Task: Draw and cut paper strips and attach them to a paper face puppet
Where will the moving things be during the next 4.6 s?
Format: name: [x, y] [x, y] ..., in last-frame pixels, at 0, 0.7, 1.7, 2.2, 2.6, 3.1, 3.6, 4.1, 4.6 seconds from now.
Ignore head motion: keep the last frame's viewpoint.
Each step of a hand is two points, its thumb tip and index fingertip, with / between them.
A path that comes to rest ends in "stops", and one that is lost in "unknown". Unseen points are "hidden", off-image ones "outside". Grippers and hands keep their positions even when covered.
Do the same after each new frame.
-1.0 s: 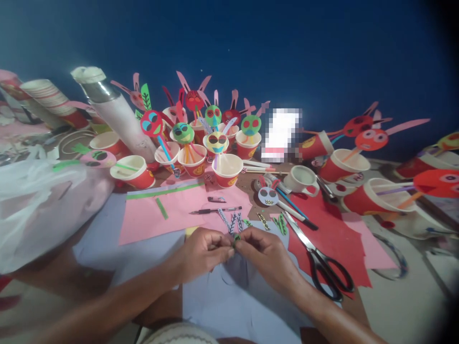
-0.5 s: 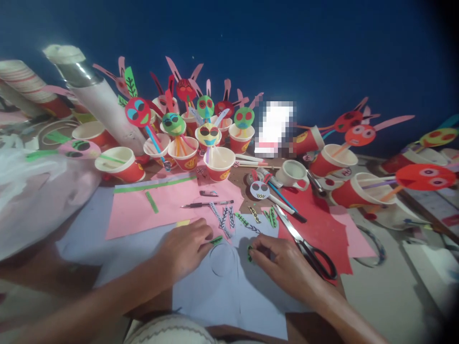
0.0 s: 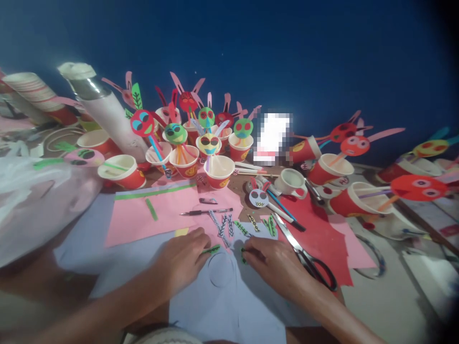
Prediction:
green paper strip with leaf pattern: [213, 249] [216, 252] [227, 222] [224, 225] [224, 224] hidden hidden hidden hidden
green paper strip with chevron pattern: [242, 228] [239, 221] [239, 226] [234, 230] [246, 215] [256, 213] [230, 240] [223, 231] [219, 229]
left hand: [208, 250]/[205, 254] [207, 251]/[206, 255] [229, 227]/[225, 223] [225, 228]/[220, 227] [222, 231]/[227, 219] [221, 229]/[221, 238] [230, 241]/[229, 240] [223, 232]/[219, 235] [219, 226]/[213, 228]
right hand: [251, 252]/[250, 260] [245, 223]/[239, 223] [239, 215]/[242, 218] [234, 221]/[239, 224] [246, 210]/[248, 213] [257, 205]/[259, 206] [232, 230]/[233, 231] [256, 207]/[252, 210] [275, 210]/[274, 217]

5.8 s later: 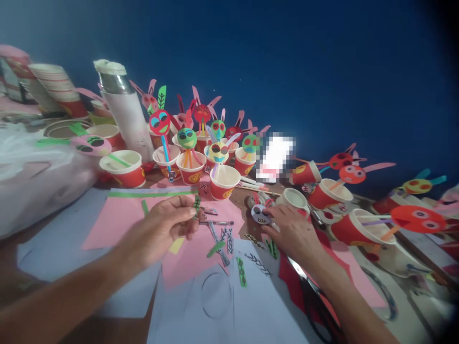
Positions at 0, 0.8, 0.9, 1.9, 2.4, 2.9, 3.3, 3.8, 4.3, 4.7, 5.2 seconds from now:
pale paper face puppet with red ears: [261, 214] [242, 232] [240, 238] [209, 242] [212, 241] [206, 244] [209, 311] [159, 322] [196, 296] [212, 237] [213, 226]
green paper strip with chevron pattern: [197, 205] [221, 280] [221, 278] [201, 267] [214, 266] [234, 257] [239, 248] stops
plain green paper strip: [145, 207] [145, 207] [145, 207] [145, 207] [145, 207] [145, 207] [145, 207] [151, 209] [160, 211] [236, 235] [236, 234]
left hand: [199, 211]/[193, 211] [210, 289]/[216, 279] [211, 289]/[217, 280] [217, 240]/[212, 258] [217, 243]/[215, 257] [211, 244]/[203, 257] [219, 325]/[219, 334] outside [202, 307]/[206, 329] [219, 237]/[212, 252] [218, 228]/[211, 238]
right hand: [268, 223]/[265, 214] [251, 234]/[248, 236] [246, 240]/[241, 241] [227, 252]/[223, 253] [225, 255]/[226, 263] [237, 246]/[240, 256] [227, 221]/[222, 220] [136, 212]/[149, 204] [166, 212]/[169, 218] [237, 227]/[241, 230] [234, 226]/[238, 233]

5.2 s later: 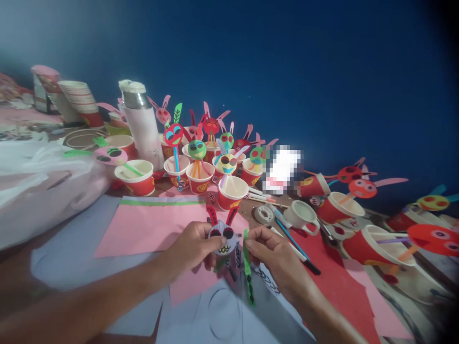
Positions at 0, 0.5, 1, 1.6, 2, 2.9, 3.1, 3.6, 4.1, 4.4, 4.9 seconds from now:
pale paper face puppet with red ears: [222, 238] [217, 238] [218, 252] [212, 242] [212, 241] [208, 240] [208, 244] [212, 250] stops
green paper strip with leaf pattern: [221, 265] [221, 265] [221, 265] [221, 265] [221, 265] [219, 270] [217, 271] [235, 257] [226, 272] [228, 263] [234, 272]
plain green paper strip: [247, 248] [257, 243] [269, 271] stops
left hand: [228, 240]/[220, 250] [223, 240]/[212, 250] [221, 257]/[215, 261] [214, 243]/[211, 249] [213, 242]/[207, 249] [211, 241]/[204, 247] [212, 245]/[204, 250] [206, 241]/[212, 235] [222, 276]/[213, 282] [220, 269]/[212, 277] [220, 281]/[217, 287]
right hand: [244, 240]/[248, 246] [257, 232]/[261, 235] [274, 261]/[273, 264] [267, 253]/[259, 253] [241, 257]/[232, 259] [229, 264]/[228, 266] [231, 264]/[229, 270] [249, 259]/[242, 259] [244, 276]/[232, 271] [235, 257]/[233, 258] [241, 253]/[245, 274]

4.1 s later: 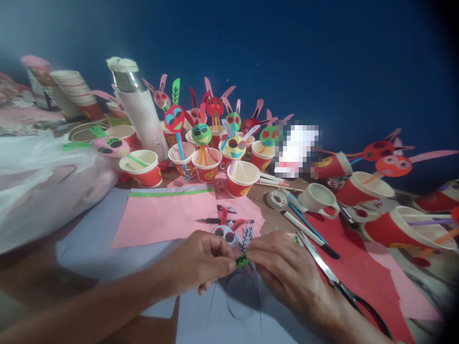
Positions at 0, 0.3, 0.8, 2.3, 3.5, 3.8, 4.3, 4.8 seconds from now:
green paper strip with leaf pattern: [242, 260] [244, 251] [253, 260] [237, 243] [241, 249] [240, 248] [241, 249] [241, 259]
green paper strip with chevron pattern: [262, 245] [262, 245] [262, 245] [262, 245] [262, 245] [262, 245] [264, 252] [253, 264]
left hand: [237, 263]/[228, 269] [235, 256]/[227, 264] [235, 268]/[232, 274] [229, 249]/[222, 257] [236, 255]/[227, 264] [233, 254]/[224, 263] [234, 255]/[227, 262] [236, 265]/[230, 274]
right hand: [261, 263]/[247, 259] [250, 244]/[247, 245] [256, 240]/[261, 261] [298, 237]/[297, 245] [282, 239]/[275, 238] [285, 236]/[283, 240] [273, 239]/[269, 242] [261, 262]/[260, 268]

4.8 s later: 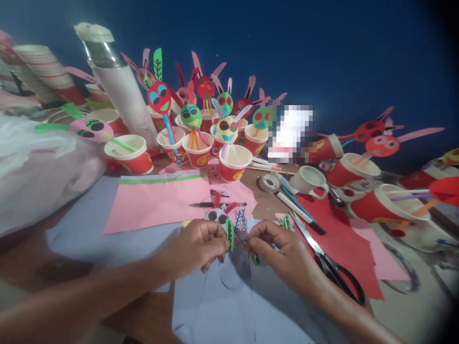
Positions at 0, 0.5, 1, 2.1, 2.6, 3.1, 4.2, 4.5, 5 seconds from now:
green paper strip with leaf pattern: [230, 235] [232, 246] [235, 248] [238, 256] [238, 257] [238, 259] [236, 253] [236, 254] [237, 251]
green paper strip with chevron pattern: [244, 242] [249, 253] [247, 263] [245, 262] [244, 265] [242, 265] [242, 260] stops
left hand: [227, 243]/[221, 251] [225, 258]/[224, 264] [236, 258]/[226, 263] [231, 267]/[229, 272] [234, 271]/[230, 275] [243, 271]/[231, 280] [243, 268]/[228, 277] [238, 258]/[229, 280] [239, 260]/[230, 279]
right hand: [251, 239]/[250, 245] [254, 236]/[251, 240] [250, 243]/[244, 238] [249, 245]/[242, 243] [245, 247]/[240, 246] [245, 249]/[241, 246] [243, 249]/[247, 262] [243, 248]/[247, 263] [244, 247]/[244, 261]

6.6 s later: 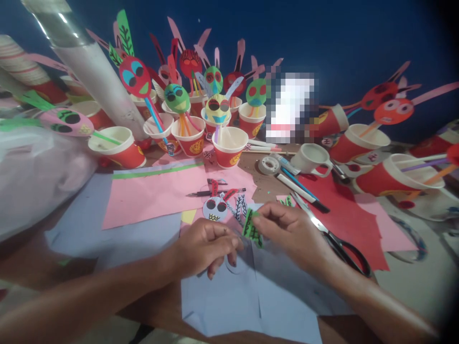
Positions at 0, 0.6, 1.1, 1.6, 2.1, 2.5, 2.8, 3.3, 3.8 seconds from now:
green paper strip with leaf pattern: [236, 235] [234, 231] [232, 232] [233, 232] [233, 229] [240, 246] [240, 237] [235, 233] [234, 232]
green paper strip with dark pattern: [257, 239] [257, 239] [257, 239] [256, 239] [259, 235] [247, 242] [246, 237] [244, 244] [240, 244]
left hand: [237, 238]/[237, 254] [228, 229]/[229, 244] [222, 219]/[224, 232] [222, 221]/[220, 238] [226, 222]/[221, 242] [240, 241]/[234, 245] [241, 248]/[231, 250] [243, 260]/[232, 259] [237, 250]/[227, 252]
right hand: [254, 217]/[262, 231] [264, 212]/[260, 218] [262, 236]/[257, 229] [266, 230]/[260, 236] [263, 229]/[259, 233] [250, 242]/[249, 242] [249, 243]/[240, 231] [249, 239]/[239, 219] [279, 207]/[271, 202]

